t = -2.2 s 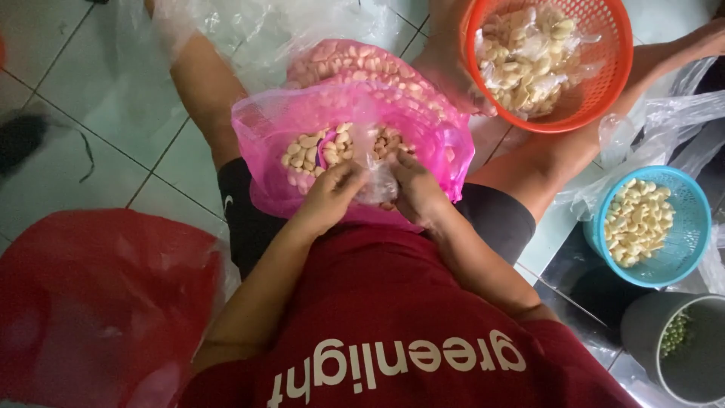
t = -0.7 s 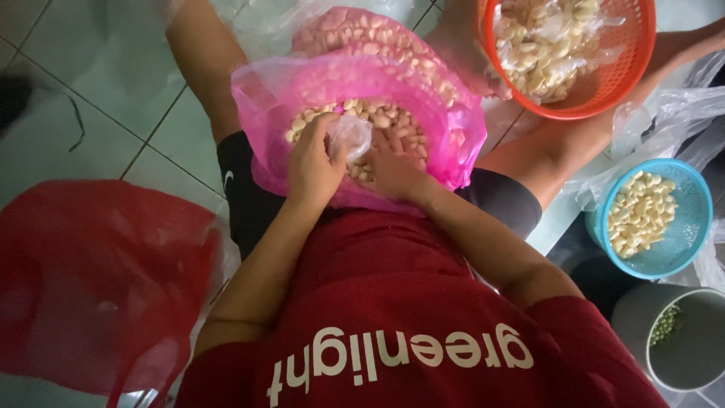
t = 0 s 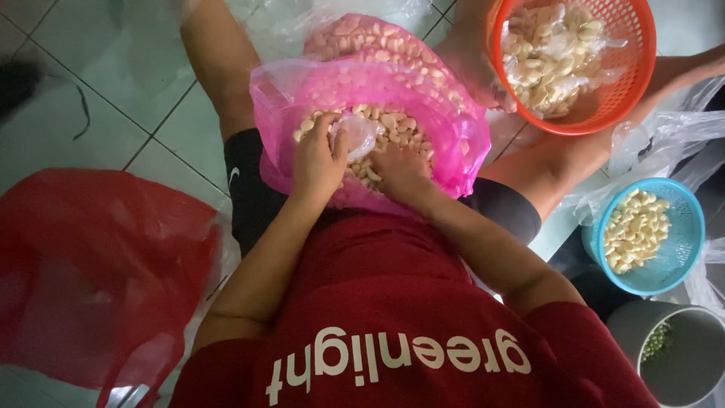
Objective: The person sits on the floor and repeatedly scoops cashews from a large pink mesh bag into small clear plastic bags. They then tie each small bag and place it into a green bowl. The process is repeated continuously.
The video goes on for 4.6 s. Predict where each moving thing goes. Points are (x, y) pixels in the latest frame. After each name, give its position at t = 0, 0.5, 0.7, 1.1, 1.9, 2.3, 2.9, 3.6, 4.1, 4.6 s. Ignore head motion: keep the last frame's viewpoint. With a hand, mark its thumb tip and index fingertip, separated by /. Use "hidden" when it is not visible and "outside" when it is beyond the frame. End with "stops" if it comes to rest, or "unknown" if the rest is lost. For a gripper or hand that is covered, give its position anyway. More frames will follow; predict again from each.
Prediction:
small clear plastic bag: (356, 135) (364, 143) (363, 148) (366, 149) (387, 118) (446, 49) (389, 107) (393, 133) (388, 108) (396, 99)
left hand: (346, 129)/(339, 116) (358, 138)/(357, 124) (357, 139)/(364, 122) (348, 135)/(363, 125) (374, 99)/(383, 76) (346, 91)/(376, 123) (406, 156)/(399, 155) (372, 132)/(341, 90) (375, 131)/(388, 104) (395, 129)/(423, 105)
right hand: (379, 184)/(376, 164) (378, 175)/(373, 147) (366, 171)/(366, 143) (388, 128)/(371, 115) (398, 120)/(419, 122) (407, 81)/(377, 77) (415, 131)/(408, 152) (396, 117)/(403, 117) (401, 133)/(407, 138) (408, 125)/(419, 124)

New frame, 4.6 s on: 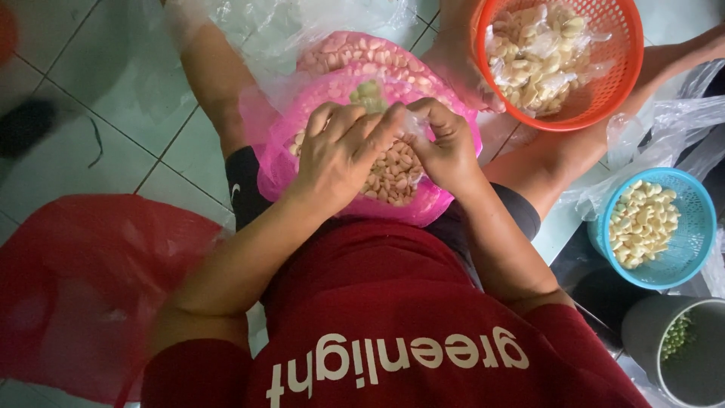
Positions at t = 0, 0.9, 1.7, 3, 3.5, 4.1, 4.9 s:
small clear plastic bag: (379, 104) (399, 136) (388, 140) hidden hidden hidden hidden
small clear plastic bag: hidden hidden hidden (322, 48) (360, 46) (416, 75) (372, 152)
left hand: (381, 133)/(402, 108) (394, 164)/(379, 97) (382, 169)/(338, 113) (309, 80)/(307, 79) (353, 37)/(345, 23) (373, 170)/(386, 152) (384, 173)/(366, 136)
right hand: (395, 129)/(405, 127) (380, 157)/(407, 92) (384, 168)/(412, 126) (493, 156)/(514, 122) (427, 139)/(430, 115) (496, 45)/(447, 60) (380, 180)/(390, 160)

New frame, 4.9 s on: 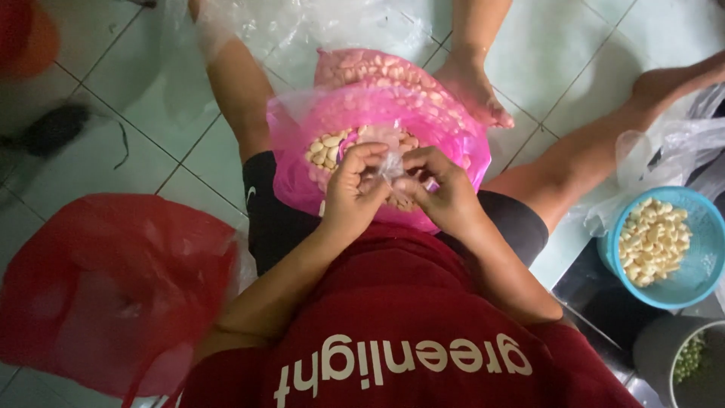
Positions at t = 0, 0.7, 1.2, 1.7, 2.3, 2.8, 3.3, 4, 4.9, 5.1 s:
small clear plastic bag: (389, 159) (384, 160) (396, 156) (382, 153) (362, 161) (351, 161) (363, 169) (370, 167) (369, 163) (361, 158)
handful of cashews: hidden hidden hidden hidden hidden hidden hidden (396, 153) (363, 157) hidden
left hand: (399, 179)/(383, 144) (399, 202)/(386, 176) (387, 197)/(384, 181) (382, 170)/(376, 166) (363, 162)/(356, 126) (367, 157)/(350, 134) (370, 166)/(360, 143) (380, 166)/(370, 147) (393, 173)/(360, 133) (384, 158)/(356, 111)
right hand: (395, 185)/(404, 167) (395, 186)/(396, 182) (404, 176)/(404, 182) (395, 175)/(406, 166) (405, 155)/(391, 154) (369, 193)/(374, 149) (378, 194)/(384, 178) (387, 168)/(383, 144) (383, 148)/(358, 152) (392, 186)/(340, 139)

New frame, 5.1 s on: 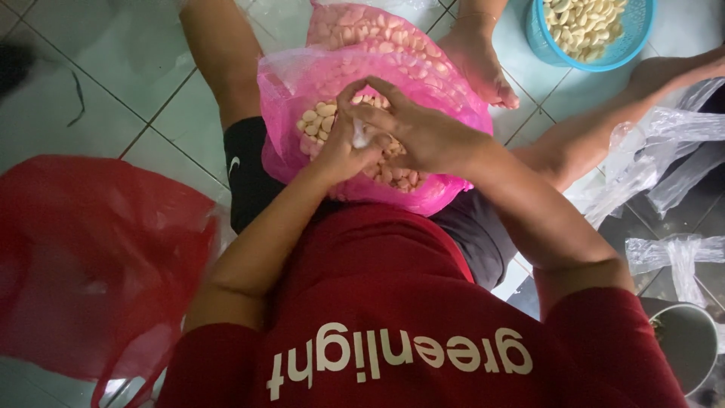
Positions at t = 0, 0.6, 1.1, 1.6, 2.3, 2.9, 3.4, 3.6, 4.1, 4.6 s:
small clear plastic bag: (365, 134) (366, 165) (367, 163) (367, 114) (379, 159) (392, 121) (417, 131) (410, 138) (405, 151) (406, 166)
left hand: (388, 134)/(361, 79) (365, 118)/(390, 134) (330, 101)/(346, 103) (370, 144)/(361, 180) (375, 138)/(358, 110) (373, 131)/(397, 110) (378, 118)/(416, 88) (385, 138)/(407, 94) (394, 145)/(373, 89) (367, 136)/(374, 67)
right hand: (397, 167)/(345, 111) (361, 167)/(357, 149) (390, 221)/(395, 219) (397, 161)/(398, 167) (381, 139)/(389, 136) (396, 132)/(398, 128) (401, 128)/(426, 115) (392, 142)/(400, 128) (405, 136)/(398, 142) (397, 195)/(404, 152)

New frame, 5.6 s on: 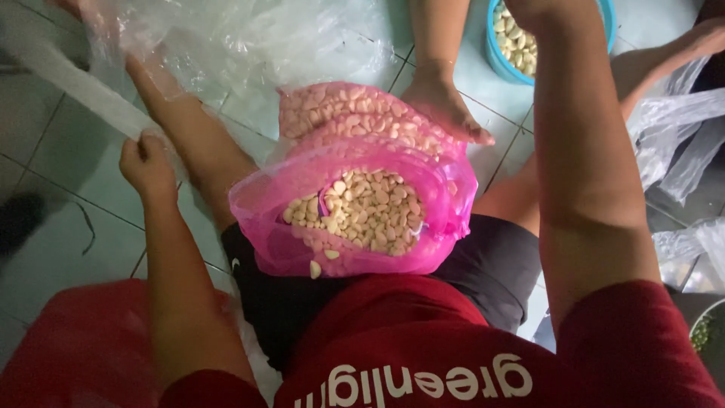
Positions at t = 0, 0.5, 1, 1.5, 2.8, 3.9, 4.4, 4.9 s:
small clear plastic bag: (464, 127) (504, 92) stops
small clear plastic bag: (96, 96) (144, 92) (344, 136) (373, 139) (386, 199) (356, 209) (371, 208) (370, 198)
left hand: (146, 137)/(155, 140) (184, 141)/(198, 150) (346, 152)/(348, 155) (389, 201)/(388, 198) (380, 216)/(379, 215) (369, 211)/(359, 196) (361, 215)/(358, 190) (352, 204)/(356, 184)
right hand: (498, 0)/(504, 7) (510, 144)/(508, 144) (455, 207)/(421, 134) (410, 197)/(395, 154) (383, 214)/(389, 206) (379, 238)/(383, 224) (362, 229)/(371, 229) (366, 231)/(376, 204)

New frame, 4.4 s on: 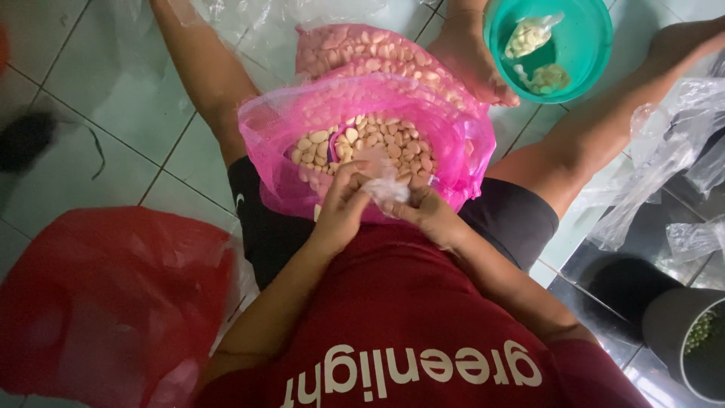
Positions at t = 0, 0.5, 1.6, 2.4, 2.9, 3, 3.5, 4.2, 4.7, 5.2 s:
small clear plastic bag: (383, 184) (383, 174) (381, 144) (332, 147) (336, 145) (338, 147) (348, 151) stops
handful of cashews: hidden hidden hidden hidden hidden hidden (393, 127) (341, 128) (341, 152) (350, 147)
left hand: (372, 190)/(372, 164) (363, 177)/(370, 157) (379, 187)/(380, 140) (359, 148)/(331, 119) (354, 147)/(328, 121) (357, 149)/(330, 122) (367, 158)/(341, 127) (379, 156)/(346, 133) (378, 153)/(353, 118) (375, 153)/(338, 117)
right hand: (371, 204)/(380, 206) (375, 207)/(389, 181) (385, 180)/(385, 164) (345, 166)/(351, 122) (355, 184)/(367, 164) (350, 172)/(368, 161) (383, 148)/(383, 122) (347, 164)/(340, 153) (311, 133)/(322, 116) (342, 116)/(324, 103)

